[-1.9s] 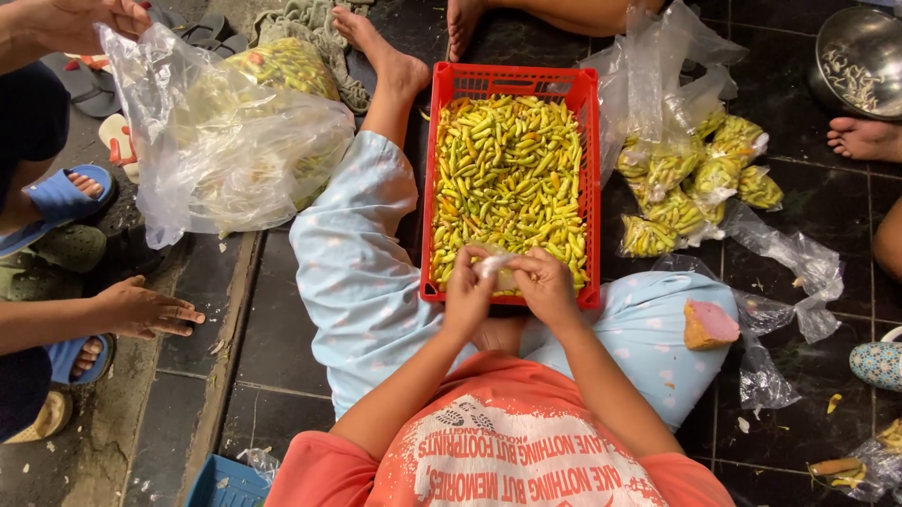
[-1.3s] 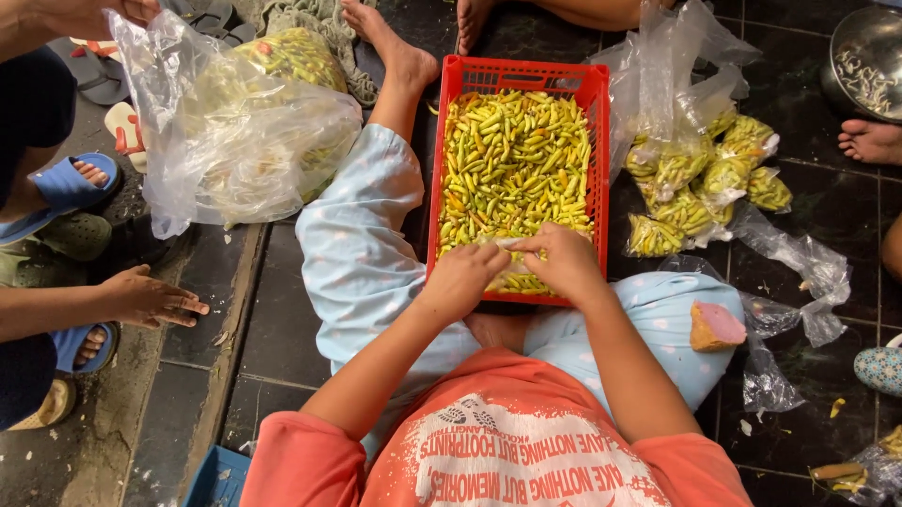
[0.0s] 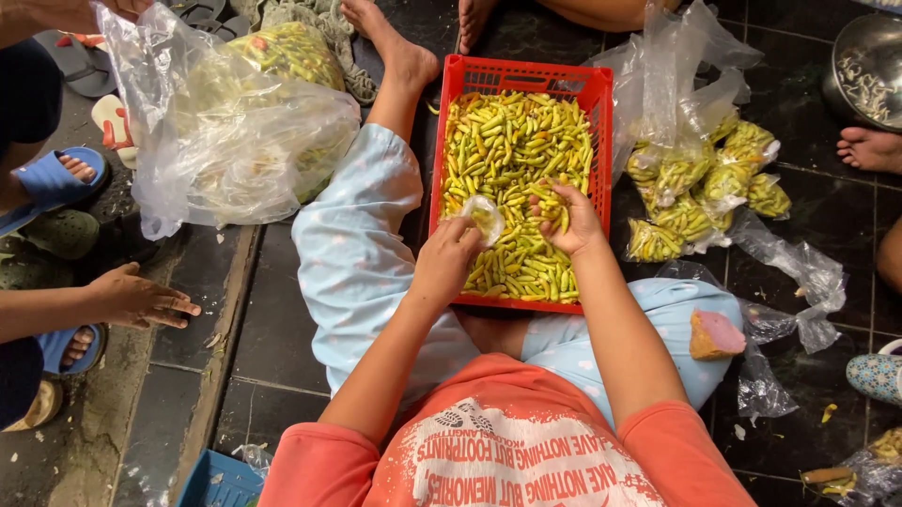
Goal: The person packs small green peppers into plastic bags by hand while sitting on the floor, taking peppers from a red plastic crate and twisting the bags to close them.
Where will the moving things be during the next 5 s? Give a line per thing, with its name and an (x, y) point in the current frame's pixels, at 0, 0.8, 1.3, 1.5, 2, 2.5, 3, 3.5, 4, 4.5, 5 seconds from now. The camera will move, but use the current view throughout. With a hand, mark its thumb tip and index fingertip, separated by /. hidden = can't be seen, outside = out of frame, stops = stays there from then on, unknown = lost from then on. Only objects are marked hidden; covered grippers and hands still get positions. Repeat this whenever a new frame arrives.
small clear plastic bag: (481, 221) (515, 227) (517, 226) (514, 226) (504, 234) (506, 230) (507, 233) (490, 219) (498, 226) (511, 230) (511, 232)
handful of green peppers: (550, 208) (537, 203) (526, 212) (523, 218) hidden hidden hidden hidden hidden hidden hidden
handful of green peppers: hidden hidden hidden hidden hidden hidden hidden hidden (549, 225) (563, 209) (519, 222)
left hand: (482, 246)/(475, 241) (520, 250)/(512, 242) (522, 244)/(517, 242) (521, 248)/(517, 243) (516, 248)/(513, 246) (519, 252)/(516, 252) (518, 256)/(516, 255) (500, 238)/(498, 237) (505, 248)/(504, 245) (514, 252)/(516, 245) (517, 252)/(518, 251)
right hand: (555, 186)/(543, 183) (557, 169)/(541, 179) (545, 184)/(523, 194) (548, 190)/(527, 197) (511, 222)/(491, 224) (514, 218)/(525, 202) (526, 235)/(529, 196) (501, 243)/(517, 224) (552, 197)/(538, 191) (582, 177)/(562, 180) (538, 183)/(529, 198)

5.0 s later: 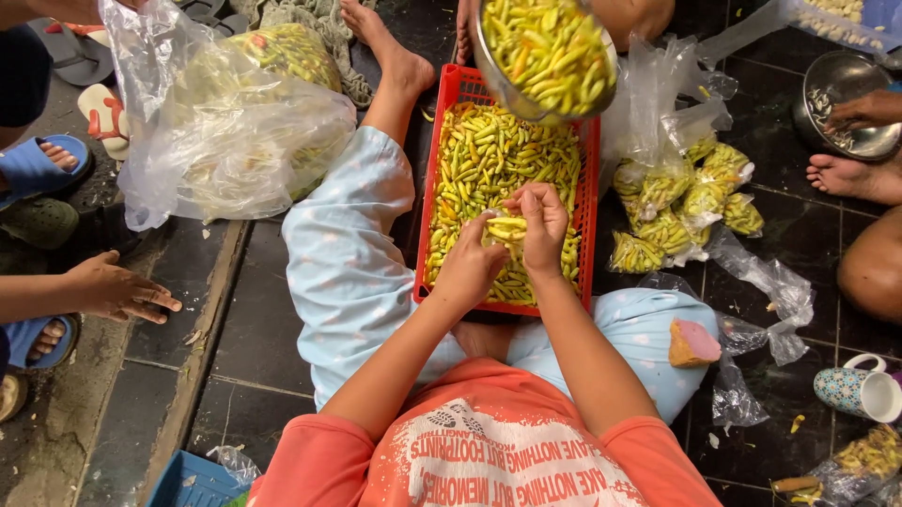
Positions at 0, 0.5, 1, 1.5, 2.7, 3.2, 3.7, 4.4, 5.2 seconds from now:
small clear plastic bag: (500, 237) (499, 252) (508, 254) (509, 253) (500, 234) stops
handful of green peppers: (509, 227) (514, 237) (519, 247) hidden hidden hidden hidden hidden hidden
handful of green peppers: hidden hidden hidden hidden hidden (553, 211) (533, 204) (528, 215) (521, 221)
left hand: (505, 257)/(506, 256) (508, 264)/(514, 268) (511, 274)/(514, 277) (512, 275)/(509, 274) (500, 257)/(500, 257) (491, 260)/(492, 256) (494, 259)/(510, 254) (505, 261)/(507, 261) (510, 261)/(505, 260)
right hand: (528, 190)/(519, 204) (497, 238)/(504, 237) (528, 225)/(524, 224) (511, 251)/(520, 238) (501, 202)/(520, 180) (567, 178)/(552, 176) (550, 172)/(534, 183) (516, 186)/(515, 198) (501, 229)/(505, 200)

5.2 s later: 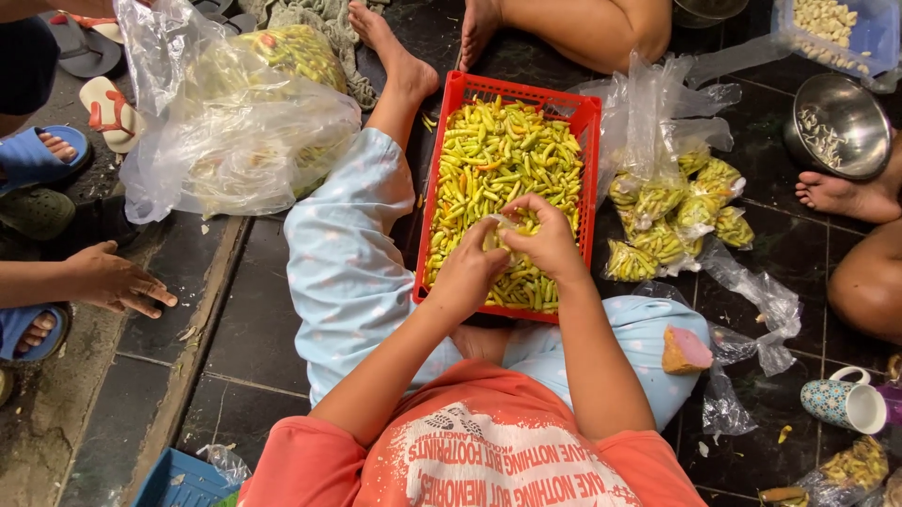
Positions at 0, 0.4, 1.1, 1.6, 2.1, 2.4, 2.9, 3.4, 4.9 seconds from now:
small clear plastic bag: (500, 237) (499, 240) (497, 241) (506, 246) (497, 336) (462, 353) (482, 364) (500, 263) (502, 333)
left hand: (508, 265)/(503, 264) (502, 267)/(503, 266) (501, 264)/(504, 261) (502, 239)/(506, 238) (529, 338)/(537, 327) (484, 355)/(482, 379) (499, 360)/(493, 379) (485, 270)/(497, 280) (491, 310)/(493, 307)
right hand: (501, 233)/(505, 205) (538, 197)/(524, 213) (511, 218)/(517, 194) (508, 263)/(516, 222) (518, 290)/(515, 291) (603, 275)/(602, 269) (513, 361)/(512, 349) (474, 309)/(480, 290) (488, 321)/(494, 297)

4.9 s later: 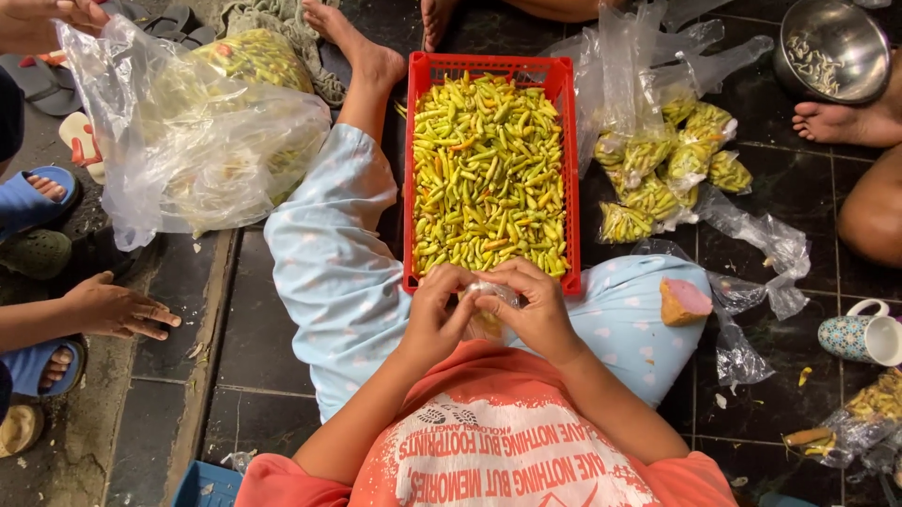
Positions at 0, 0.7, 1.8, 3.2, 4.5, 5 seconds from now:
small clear plastic bag: (486, 311) (474, 295) (633, 175) (592, 231) stops
small clear plastic bag: (738, 355) (738, 355) hidden (498, 255) (458, 261) (463, 271)
left hand: (476, 291)/(478, 286) (461, 276)/(465, 271) (470, 272)/(466, 268) (496, 303)/(494, 293) (471, 290)/(467, 292) (483, 300)/(471, 312)
right hand: (473, 301)/(478, 277) (470, 283)/(471, 278) (672, 172)/(668, 167) (485, 292)/(494, 280) (479, 287)/(485, 268) (474, 280)/(486, 273)

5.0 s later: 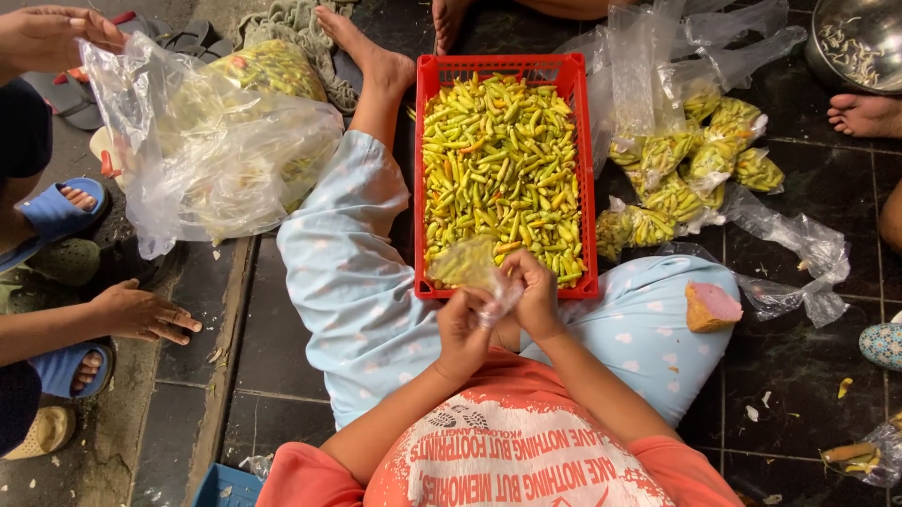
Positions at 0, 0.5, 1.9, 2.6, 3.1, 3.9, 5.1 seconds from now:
small clear plastic bag: (476, 275) (474, 275) (469, 253) (485, 245) (485, 232) (485, 233) (481, 226)
handful of green peppers: hidden hidden (531, 181) (493, 218) (495, 221) hidden hidden
left hand: (498, 303)/(485, 316) (456, 284)/(450, 269) (471, 273)/(476, 271) (488, 258)/(480, 252) (498, 262)/(494, 258) (501, 263)/(505, 259) (488, 249)/(489, 250)
right hand: (489, 283)/(501, 276) (490, 293)/(472, 294) (519, 156)/(522, 146) (489, 177)/(483, 195) (491, 188)/(489, 201) (487, 201)/(491, 209) (517, 206)/(518, 186)

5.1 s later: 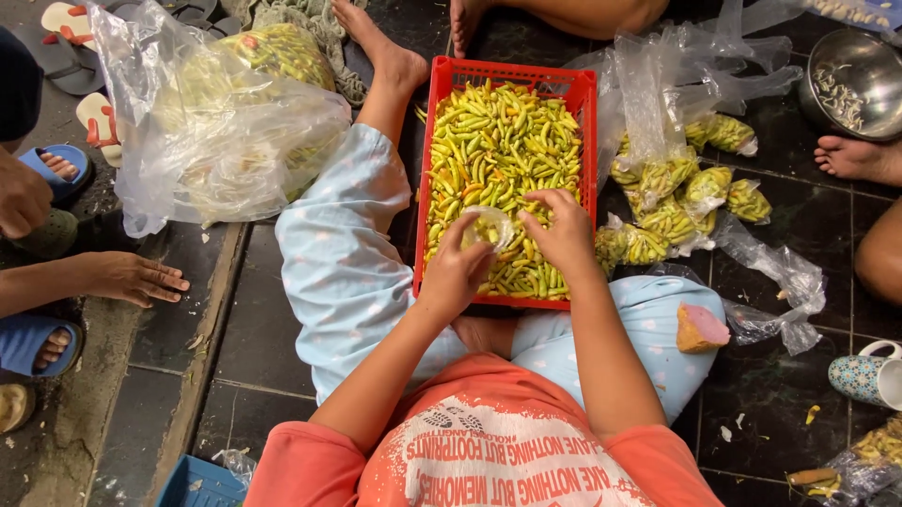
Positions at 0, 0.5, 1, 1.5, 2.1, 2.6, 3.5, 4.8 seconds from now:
handful of green peppers: hidden (530, 214) (542, 209) (495, 217) (491, 237) hidden hidden hidden
left hand: (491, 255)/(492, 255) (482, 253)/(481, 250) (479, 263)/(485, 255) (487, 262)/(486, 258) (489, 271)/(488, 270) (491, 264)/(489, 265) (468, 246)/(467, 244) (487, 249)/(485, 249)
right hand: (523, 214)/(525, 194) (517, 221)/(525, 195) (556, 177)/(542, 185) (514, 185)/(500, 193) (518, 191)/(498, 201) (477, 238)/(488, 221) (490, 214)/(493, 191) (500, 210)/(507, 233)

